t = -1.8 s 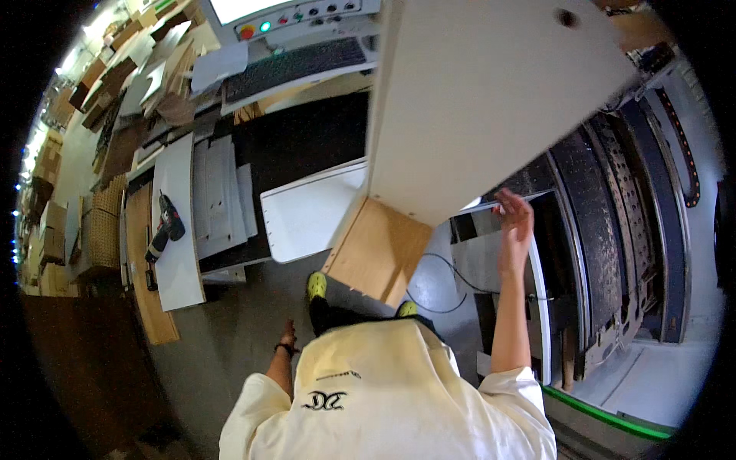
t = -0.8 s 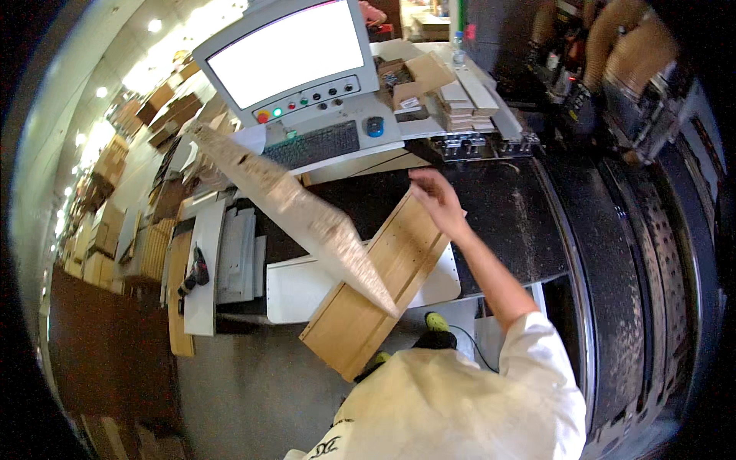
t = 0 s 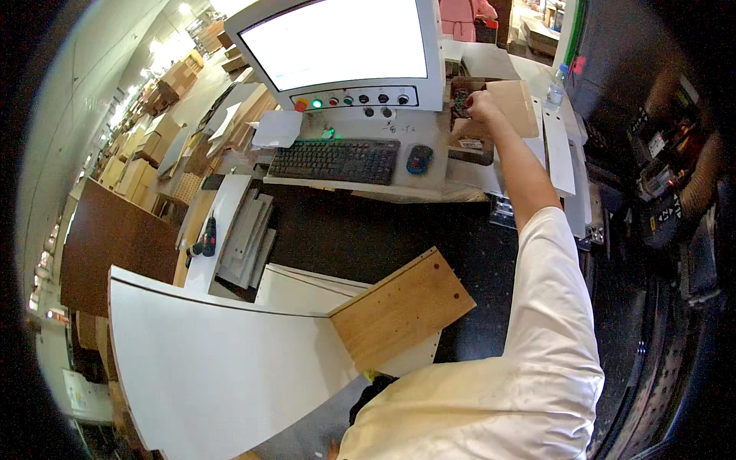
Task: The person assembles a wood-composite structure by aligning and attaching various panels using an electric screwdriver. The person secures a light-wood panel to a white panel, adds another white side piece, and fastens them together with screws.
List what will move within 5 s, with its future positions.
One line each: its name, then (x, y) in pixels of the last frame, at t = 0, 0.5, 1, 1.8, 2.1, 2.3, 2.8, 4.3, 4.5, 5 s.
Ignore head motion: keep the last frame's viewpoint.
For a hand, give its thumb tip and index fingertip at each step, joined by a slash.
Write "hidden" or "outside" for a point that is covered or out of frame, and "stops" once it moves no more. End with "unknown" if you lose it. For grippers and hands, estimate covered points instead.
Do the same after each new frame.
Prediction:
left hand: (346, 422)/(339, 418) (352, 428)/(345, 426) (354, 422)/(347, 420) (356, 441)/(349, 438) (358, 438)/(351, 435) (357, 430)/(350, 428) (351, 445)/(344, 438) (251, 342)/(259, 330) (266, 331)/(275, 320) (272, 269)/(282, 259)
right hand: (467, 110)/(469, 102) (455, 114)/(458, 104) (490, 89)/(488, 85) (484, 86)/(487, 85) (477, 82)/(482, 82) (477, 85)/(484, 84) (472, 79)/(469, 77) (317, 366)/(310, 356) (321, 362)/(318, 353) (301, 330)/(301, 325)

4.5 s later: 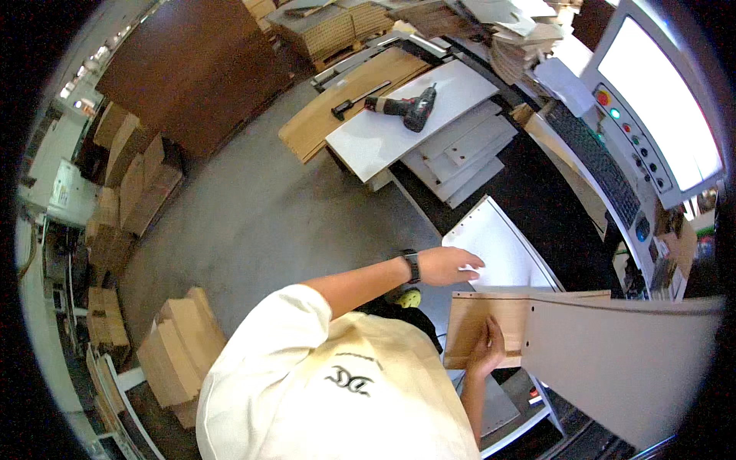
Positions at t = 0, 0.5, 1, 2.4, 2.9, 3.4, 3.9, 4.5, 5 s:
white paper sheet: (563, 84) (563, 84) (568, 90) (559, 67) stops
small metal cam lock: hidden hidden hidden hidden hidden hidden hidden (505, 263) (522, 251)
small metal cam lock: hidden hidden hidden (489, 270) (487, 267) (495, 254) stops
left hand: (476, 277)/(480, 266) (526, 216)/(531, 212) (552, 93)/(559, 92) (553, 98)/(551, 92) (550, 91)/(548, 85) (542, 76)/(541, 75) (542, 70)/(536, 69) (539, 66)/(536, 62) (511, 140)/(519, 156)
right hand: (483, 330)/(488, 321) (487, 287)/(492, 283) (483, 273)/(488, 269) (483, 268)/(487, 267) (483, 266)/(486, 266) (488, 260)/(493, 261) (499, 265)/(503, 264) (496, 270)/(508, 269) (488, 250)/(520, 255)

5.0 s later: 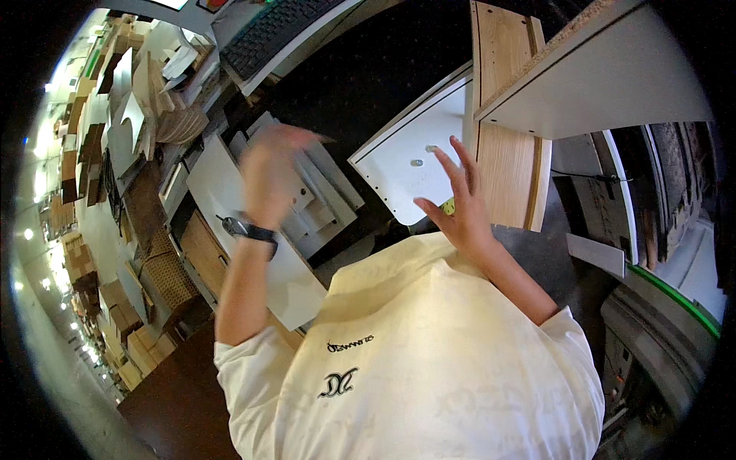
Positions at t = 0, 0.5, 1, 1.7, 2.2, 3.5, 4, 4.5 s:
black-handled screwdriver: (308, 136) (501, 207) (501, 193) (499, 177) (497, 151) (487, 141) stops
small metal cam lock: (430, 148) (435, 148) (487, 159) (492, 149) (496, 129) (491, 119) stops
left hand: (281, 148)/(302, 135) (437, 156)/(437, 141) (481, 152)/(484, 153) (486, 148)/(488, 143) (525, 38)/outside (617, 17)/(597, 16) (618, 3)/outside outside
right hand: (425, 194)/(437, 156) (500, 209)/(496, 204) (502, 202)/(501, 193) (497, 182)/(499, 178) (494, 157)/(493, 154) (490, 145)/(475, 145) (483, 136)/(482, 143) (486, 133)/(476, 140)

